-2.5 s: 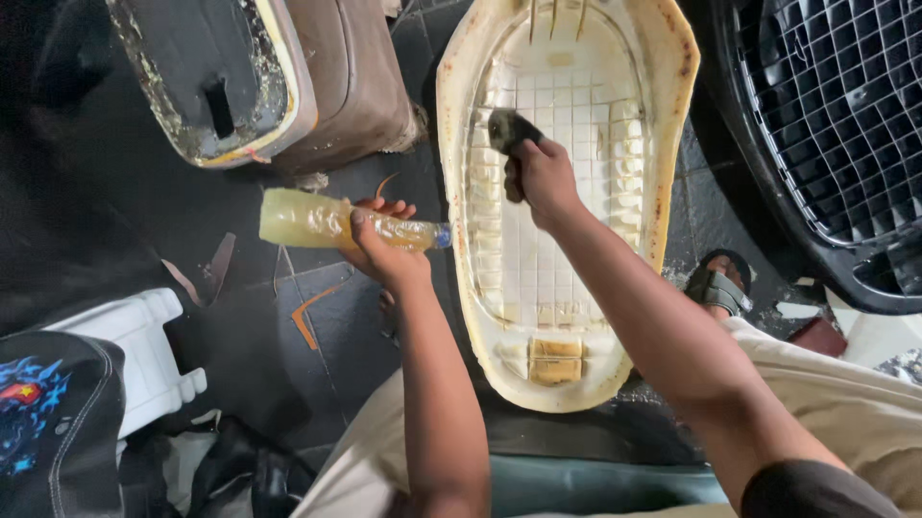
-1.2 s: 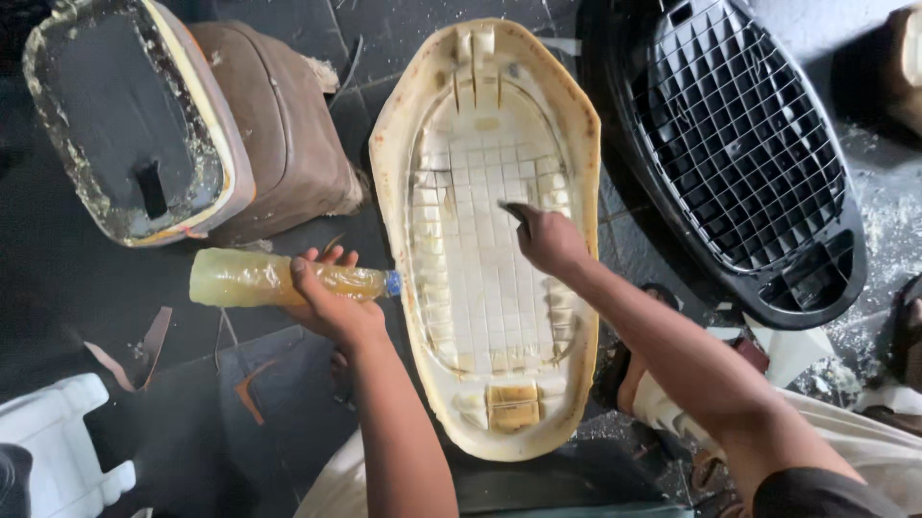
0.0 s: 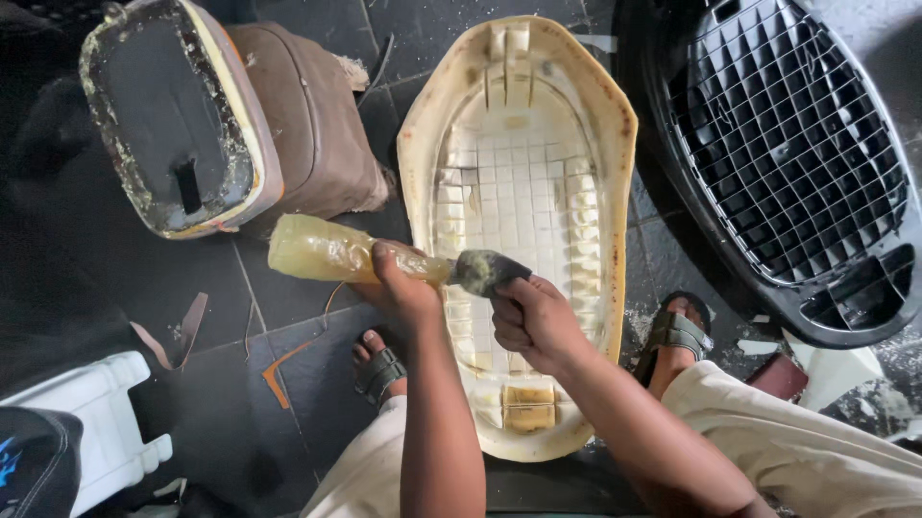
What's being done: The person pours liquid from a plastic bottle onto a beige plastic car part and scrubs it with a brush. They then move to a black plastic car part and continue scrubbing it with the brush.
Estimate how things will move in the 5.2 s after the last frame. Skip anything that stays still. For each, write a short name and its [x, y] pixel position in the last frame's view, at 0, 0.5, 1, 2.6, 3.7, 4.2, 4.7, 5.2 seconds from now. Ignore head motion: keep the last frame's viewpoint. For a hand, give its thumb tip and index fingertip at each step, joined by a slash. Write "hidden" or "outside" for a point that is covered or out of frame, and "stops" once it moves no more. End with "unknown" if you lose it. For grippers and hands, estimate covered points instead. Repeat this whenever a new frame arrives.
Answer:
plastic bottle of yellow liquid with blue cap: [360, 256] [362, 252] [366, 254] [347, 315] [154, 490] outside outside hidden
small dark scraper: [491, 273] [564, 72] [512, 316] [492, 405] [581, 392] [532, 372] [475, 345] outside
beige oval molded seat part: [516, 230] [534, 235] [521, 248] stops
left hand: [377, 242]/[359, 251] [369, 245]/[364, 236] [368, 243]/[366, 230] [340, 309]/[346, 274] [101, 461]/[112, 407] outside unknown
right hand: [502, 285]/[510, 294] [575, 86]/[573, 89] [519, 324]/[521, 343] [498, 418]/[499, 419] [587, 417]/[579, 397] [538, 387]/[530, 366] [475, 363]/[470, 350] outside

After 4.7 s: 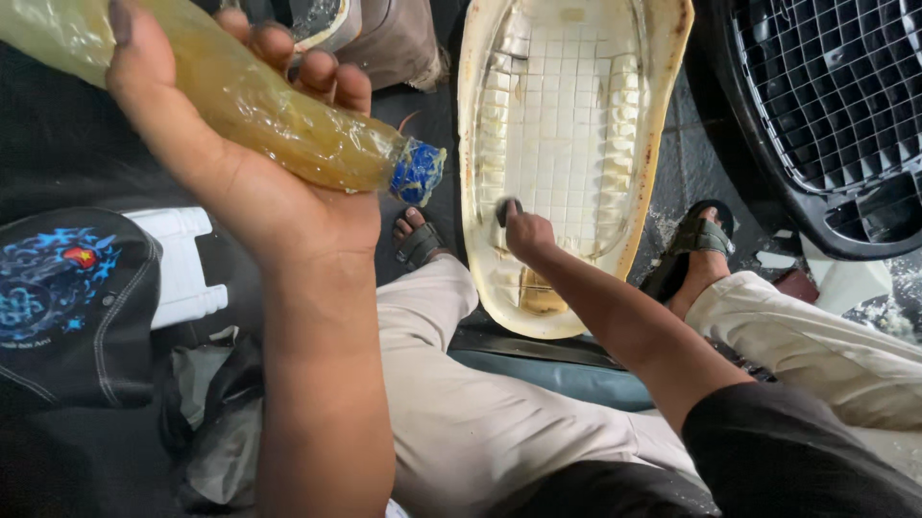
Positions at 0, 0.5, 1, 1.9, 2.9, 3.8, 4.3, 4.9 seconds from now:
plastic bottle of yellow liquid with blue cap: [216, 89] [55, 59] [110, 61] [251, 39] outside outside outside outside
small dark scraper: [509, 211] [479, 187] [504, 218] [640, 283] [721, 146] [755, 204] [696, 231] [607, 212]
black oval plastic seat base with grid: [836, 86] [836, 86] [836, 86] [836, 86] [836, 86] [802, 88] [787, 104] [722, 182]
left hand: [133, 40]/[234, 36] [153, 53]/[155, 8] [155, 23]/[116, 31] outside outside outside outside outside
right hand: [507, 225]/[503, 218] [494, 225]/[503, 263] [508, 233]/[506, 222] [647, 274]/[631, 291] [708, 155]/[703, 157] [747, 228]/[747, 213] [690, 261]/[700, 254] [598, 230]/[579, 225]

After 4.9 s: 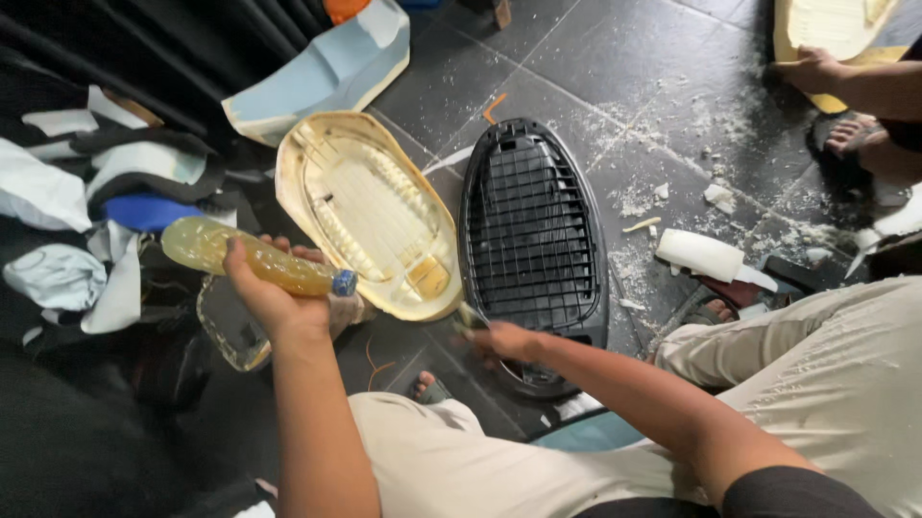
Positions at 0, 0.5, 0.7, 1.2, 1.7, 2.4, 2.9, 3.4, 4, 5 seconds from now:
plastic bottle of yellow liquid with blue cap: [256, 262] [214, 292] [217, 299] [223, 313] [275, 270] [396, 141] [372, 161] [408, 132] [324, 151] [324, 192]
small dark scraper: [470, 317] [543, 314] [554, 307] [555, 303] [497, 240] [618, 185] hidden hidden [512, 248] [468, 233]
black oval plastic seat base with grid: [533, 252] [528, 248] [537, 250] [549, 252] [542, 226] stops
left hand: [230, 240]/[261, 241] [195, 277]/[225, 275] [195, 286]/[225, 283] [193, 299]/[229, 293] [258, 253]/[278, 252] [392, 100]/[380, 135] [376, 142]/[383, 147] [400, 106]/[402, 116] [320, 128]/[332, 139] [314, 176]/[335, 164]
right hand: [466, 331]/[464, 335] [547, 318]/[528, 302] [569, 314]/[547, 296] [573, 304]/[565, 295] [521, 264]/[514, 238] [529, 225]/[518, 227] [680, 217]/[694, 213] [701, 266]/[707, 263] [520, 244]/[503, 233] [458, 249]/[443, 231]

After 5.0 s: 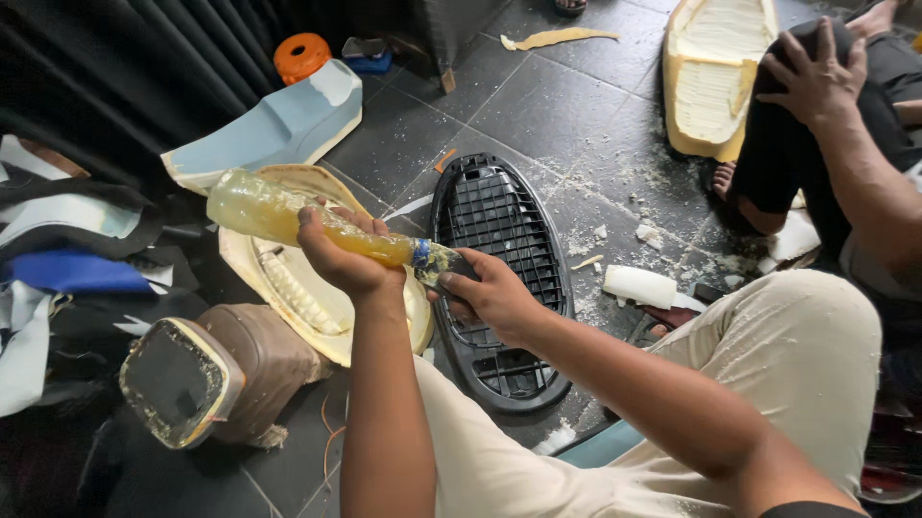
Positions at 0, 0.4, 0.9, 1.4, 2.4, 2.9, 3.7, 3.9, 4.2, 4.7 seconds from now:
plastic bottle of yellow liquid with blue cap: [314, 227] [372, 195] [358, 292] [423, 283] [491, 281] [492, 280] [494, 277] [495, 274] [494, 267] [479, 232]
small dark scraper: [449, 265] [490, 242] [569, 150] [529, 170] [521, 169] [541, 187] [560, 205] [563, 214] [564, 224] [555, 206]
black oval plastic seat base with grid: [501, 276] [501, 276] [501, 276] [501, 276] [501, 276] [501, 276] [501, 276] [501, 276] [501, 276] [488, 224]
left hand: [307, 210]/[323, 202] [423, 185]/[365, 176] [346, 272]/[368, 278] [420, 290]/[437, 285] [492, 271]/[497, 278] [493, 271]/[498, 279] [495, 269]/[500, 276] [496, 266]/[500, 274] [493, 258]/[497, 265] [479, 220]/[482, 233]
right hand: [442, 280]/[425, 265] [497, 252]/[477, 241] [580, 148]/[567, 145] [538, 174]/[527, 167] [532, 169]/[519, 170] [551, 188]/[538, 187] [572, 211]/[555, 203] [575, 223]/[558, 213] [577, 234]/[564, 223] [568, 212]/[556, 208]

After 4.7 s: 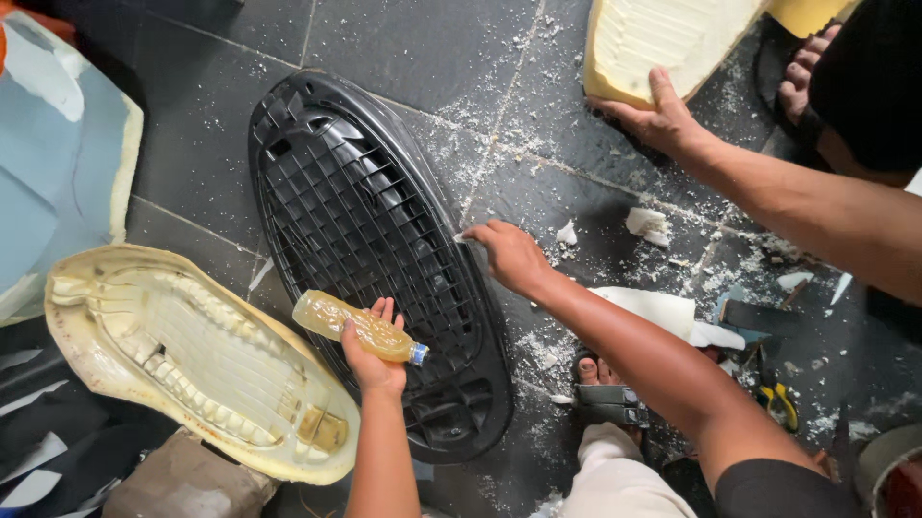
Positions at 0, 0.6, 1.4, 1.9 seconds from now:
small dark scraper: [464, 236] [467, 236] [475, 283] [500, 379]
right hand: [488, 241]/[467, 237] [490, 246]/[464, 236] [496, 303]/[471, 279] [528, 392]/[496, 374]

